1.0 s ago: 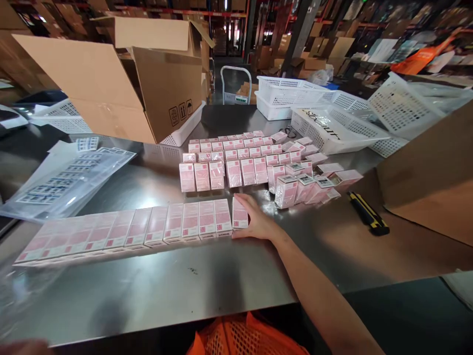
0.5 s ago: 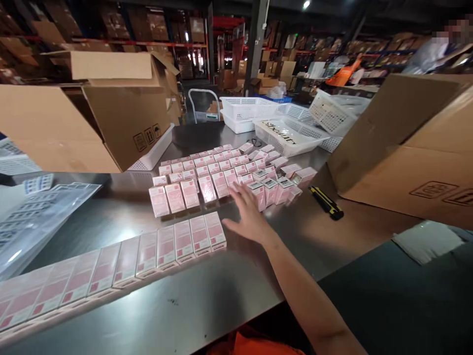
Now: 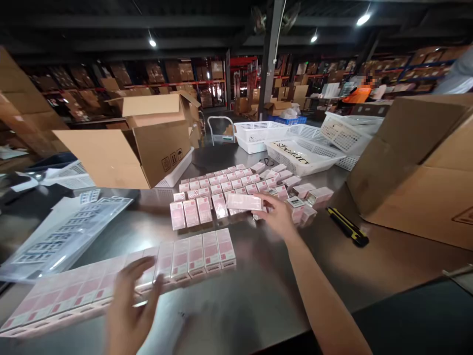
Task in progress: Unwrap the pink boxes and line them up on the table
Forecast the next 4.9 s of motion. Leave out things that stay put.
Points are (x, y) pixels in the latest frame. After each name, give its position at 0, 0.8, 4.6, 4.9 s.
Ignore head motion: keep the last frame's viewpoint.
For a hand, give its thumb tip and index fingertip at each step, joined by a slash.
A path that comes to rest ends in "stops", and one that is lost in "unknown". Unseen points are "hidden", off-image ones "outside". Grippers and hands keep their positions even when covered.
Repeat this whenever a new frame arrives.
pink box: (245, 202) (212, 236) (239, 240) (239, 240)
pink box: hidden (265, 202) (259, 206) (251, 205)
clear plastic wrapper: (245, 202) (212, 237) hidden hidden
right hand: (254, 210)/(250, 197) (229, 242)/(225, 239) (252, 216)/(260, 199) (252, 219)/(255, 199)

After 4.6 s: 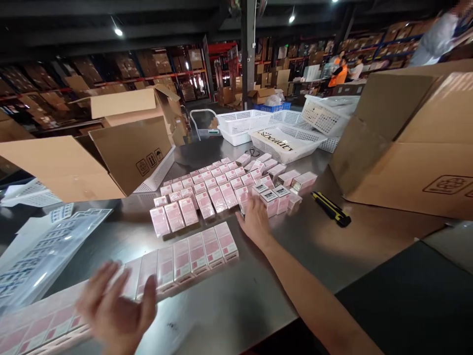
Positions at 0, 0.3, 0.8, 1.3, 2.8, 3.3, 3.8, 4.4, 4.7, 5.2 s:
pink box: (245, 200) (236, 200) (194, 243) (174, 253) (240, 234) stops
pink box: hidden hidden hidden hidden (256, 200) (262, 197) (249, 205) (192, 254) (192, 254) (191, 259)
clear plastic wrapper: (245, 200) (236, 200) (196, 244) (196, 271) hidden hidden hidden hidden hidden hidden
clear plastic wrapper: hidden hidden hidden hidden hidden (261, 200) (252, 206) (191, 253) (190, 253) (191, 258)
right hand: (238, 211)/(246, 193) (239, 214)/(239, 193) (212, 240)/(206, 239) (215, 264)/(215, 273) (230, 217)/(224, 220) (266, 207)/(254, 188) (254, 213)/(252, 195) (212, 256)/(202, 246) (209, 262)/(212, 263) (206, 258)/(207, 259)

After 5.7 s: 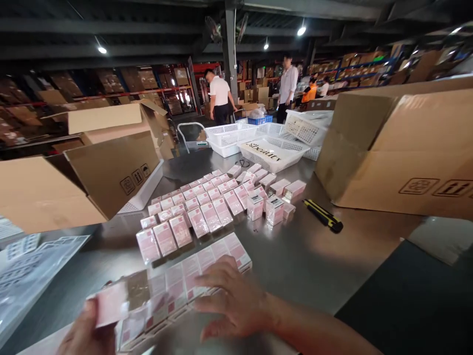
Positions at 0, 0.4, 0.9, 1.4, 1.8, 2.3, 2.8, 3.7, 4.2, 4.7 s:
pink box: (122, 299) (169, 300) (180, 290) (240, 247) (253, 242) stops
clear plastic wrapper: (135, 306) (172, 300) (172, 291) (133, 302) (145, 292) (146, 285) (151, 283) (138, 279) (124, 300) (128, 297)
left hand: (113, 292)/(120, 287) (153, 285)/(148, 283) (146, 284)/(148, 291) (121, 294)/(116, 317) (128, 293)/(115, 305) (130, 290)/(121, 305) (136, 286)/(127, 303) (129, 284)/(121, 298) (150, 288)/(127, 288) (137, 289)/(133, 290)
right hand: (198, 339)/(194, 315) (196, 321)/(192, 319) (198, 322)/(204, 288) (246, 227)/(240, 217) (242, 226)/(240, 223) (257, 285)/(235, 235) (255, 280)/(233, 232) (248, 232)/(243, 217) (268, 216)/(270, 199) (272, 212)/(273, 203)

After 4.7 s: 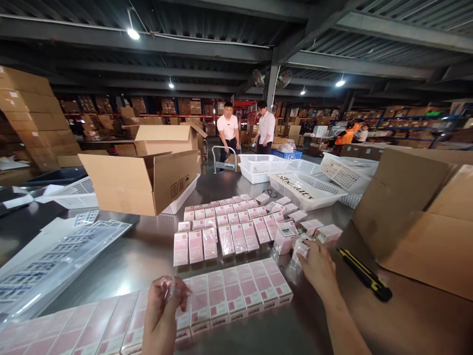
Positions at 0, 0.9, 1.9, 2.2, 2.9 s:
pink box: (302, 250) (296, 244) (221, 297) (220, 292) (244, 300)
clear plastic wrapper: (169, 289) (179, 301) hidden hidden hidden
clear plastic wrapper: (300, 251) (292, 242) (223, 297) (220, 294) (203, 323)
left hand: (180, 283)/(171, 285) (191, 293)/(187, 308) (211, 297)/(206, 281) (209, 295)/(205, 281) (223, 341)/(206, 281)
right hand: (302, 251)/(304, 243) (292, 246)/(308, 238) (251, 306)/(234, 278) (244, 303)/(238, 276) (241, 329)/(244, 289)

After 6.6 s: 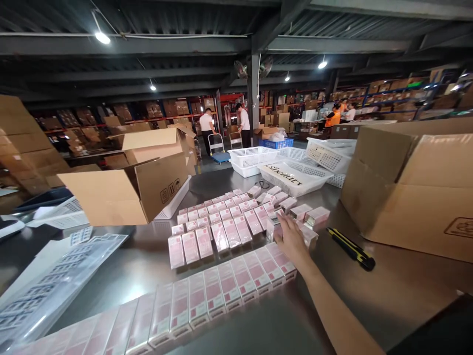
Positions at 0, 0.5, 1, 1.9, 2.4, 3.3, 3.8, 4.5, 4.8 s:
pink box: (275, 226) (271, 223) (222, 287) (208, 294) (212, 299) (207, 299) (212, 297) (210, 286) (221, 304)
clear plastic wrapper: (275, 226) (271, 223) (218, 285) (213, 289) (216, 296) (214, 295) (218, 295) (210, 289) (222, 309)
right hand: (278, 230)/(276, 214) (279, 226)/(273, 216) (226, 289)/(227, 278) (227, 288)/(228, 286) (234, 301)/(232, 282) (231, 285)/(231, 282) (234, 275)/(237, 285) (231, 279)/(224, 263) (229, 329)/(212, 286)

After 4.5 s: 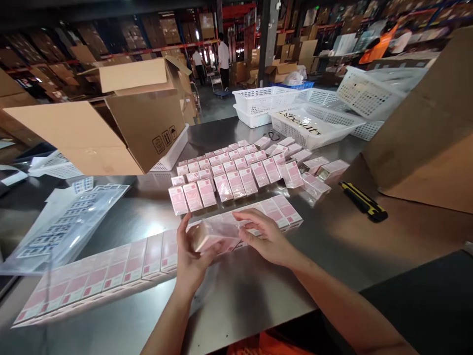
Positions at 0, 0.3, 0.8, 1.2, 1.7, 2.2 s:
pink box: (216, 237) (229, 254) (226, 235) (220, 239) (217, 240) (204, 247)
clear plastic wrapper: (216, 237) (229, 254) (226, 235) (222, 237) (218, 239) (215, 256)
left hand: (217, 238)/(189, 213) (225, 256)/(201, 217) (215, 240)/(202, 220) (211, 237)/(200, 218) (212, 239)/(199, 218) (185, 229)/(189, 228)
right hand: (238, 229)/(230, 214) (236, 270)/(219, 236) (236, 252)/(231, 231) (235, 246)/(234, 242) (235, 248)/(228, 243) (227, 274)/(233, 273)

